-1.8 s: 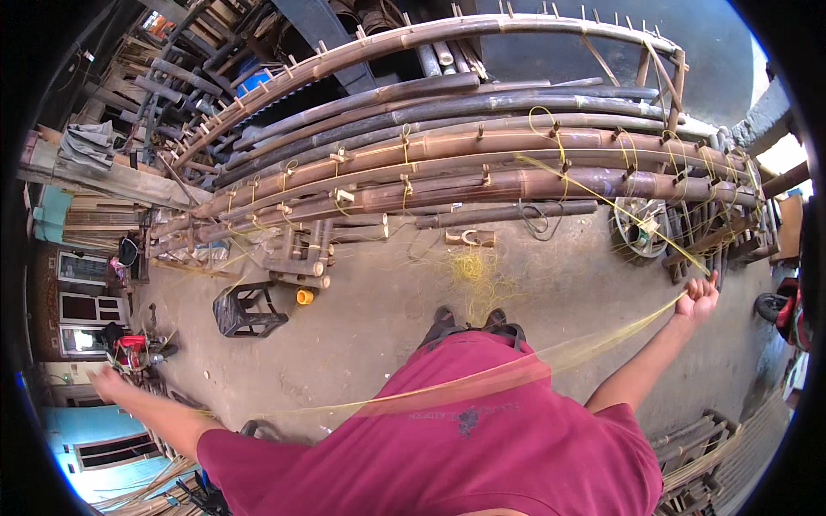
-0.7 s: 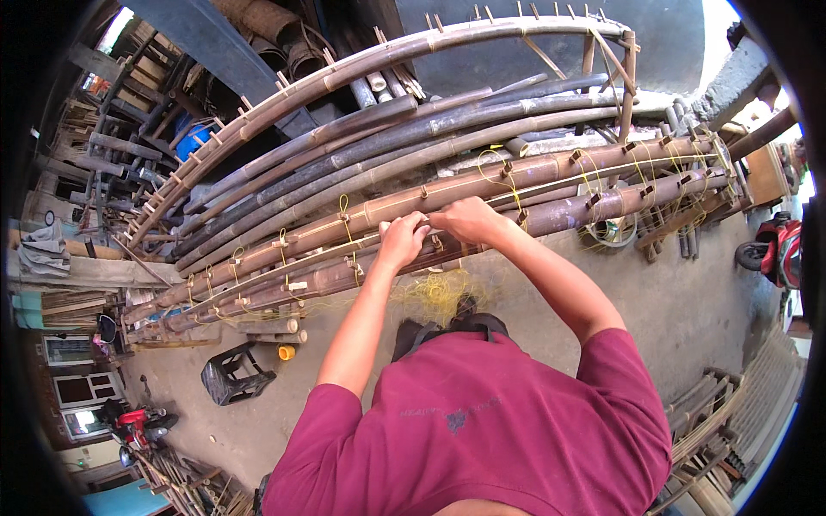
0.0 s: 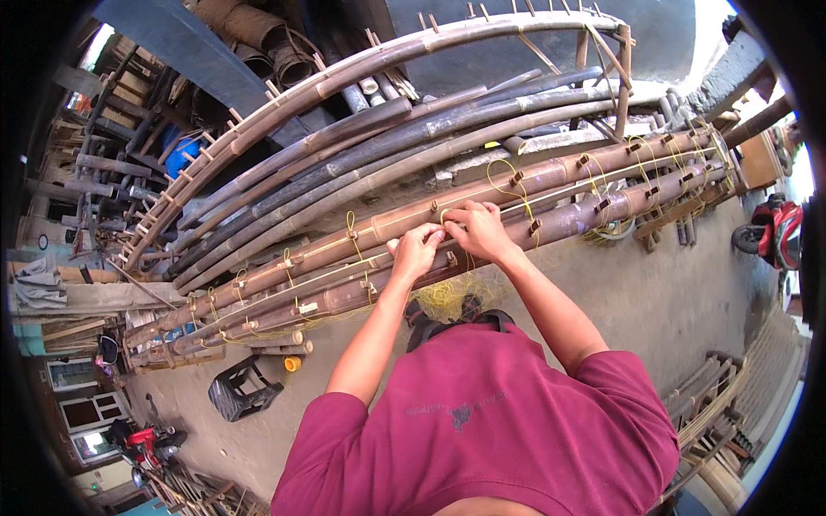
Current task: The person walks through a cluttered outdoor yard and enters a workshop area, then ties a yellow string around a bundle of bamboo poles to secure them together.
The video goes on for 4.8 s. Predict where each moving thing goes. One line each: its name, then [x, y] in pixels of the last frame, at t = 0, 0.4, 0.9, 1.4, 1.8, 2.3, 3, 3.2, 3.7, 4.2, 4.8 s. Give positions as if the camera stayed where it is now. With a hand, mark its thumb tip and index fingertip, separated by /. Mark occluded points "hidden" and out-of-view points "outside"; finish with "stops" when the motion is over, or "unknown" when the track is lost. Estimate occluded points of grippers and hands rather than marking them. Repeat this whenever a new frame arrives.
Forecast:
yellow string: [443, 226] [443, 230] [447, 253] [454, 265] [363, 263] [362, 274] [283, 429] [358, 362] [326, 485] [480, 283] [484, 305]
left hand: [443, 233]/[442, 230] [441, 229]/[440, 229] [437, 201]/[442, 205] [407, 178]/[393, 180] [351, 213]/[344, 224] [358, 275]/[373, 268] [207, 438]/[279, 399] [220, 310]/[218, 299] [89, 462]/[87, 461] [311, 417]/[305, 403] [381, 319]/[393, 314]
right hand: [452, 225]/[450, 220] [450, 224]/[454, 222] [446, 299]/[451, 299] [583, 303]/[567, 305] [391, 304]/[411, 300] [365, 270]/[367, 269] [348, 471]/[319, 456] [647, 373]/[659, 361] [657, 350]/[659, 329] [654, 365]/[655, 343] [661, 351]/[656, 336]

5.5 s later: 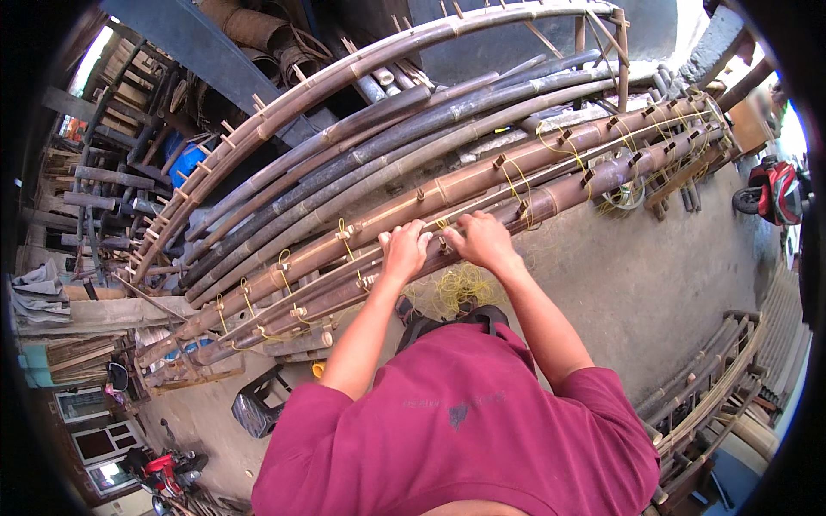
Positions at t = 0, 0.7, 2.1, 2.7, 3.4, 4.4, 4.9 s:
yellow string: [441, 226] [434, 222] [439, 241] [423, 235] [363, 256] [347, 242] [384, 332]
left hand: [428, 236]/[423, 226] [435, 223]/[432, 223] [427, 222]/[427, 225] [410, 158]/[409, 162] [346, 222]/[346, 230] [321, 242]/[330, 242] [313, 368]/[322, 338]
right hand: [453, 232]/[465, 227] [439, 207]/[437, 207] [465, 230]/[465, 262] [442, 302]/[459, 312] [377, 301]/[392, 297] [321, 254]/[325, 263] [519, 452]/[487, 467]

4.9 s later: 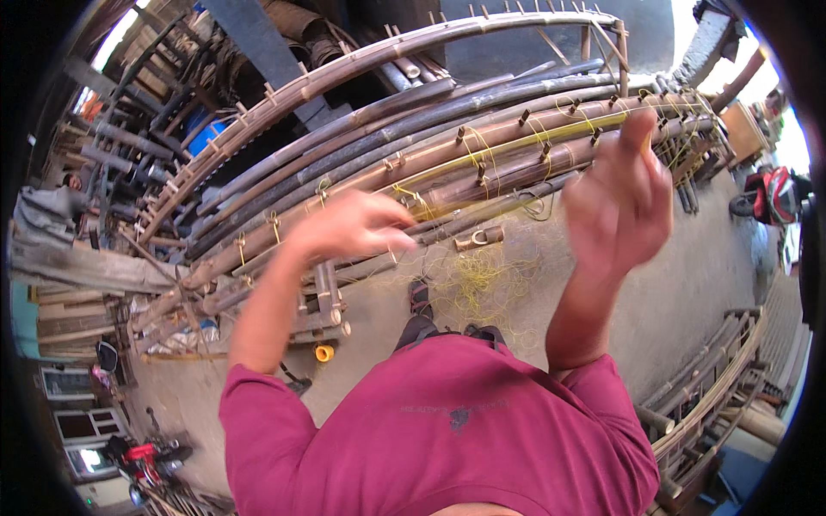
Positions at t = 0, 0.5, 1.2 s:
yellow string: [478, 181] [481, 334] [453, 279]
left hand: [389, 228]/[399, 205] [73, 442]/[70, 443] [375, 321]/[370, 303]
right hand: [645, 177]/[637, 143] [665, 214]/[662, 191] [606, 231]/[611, 219]

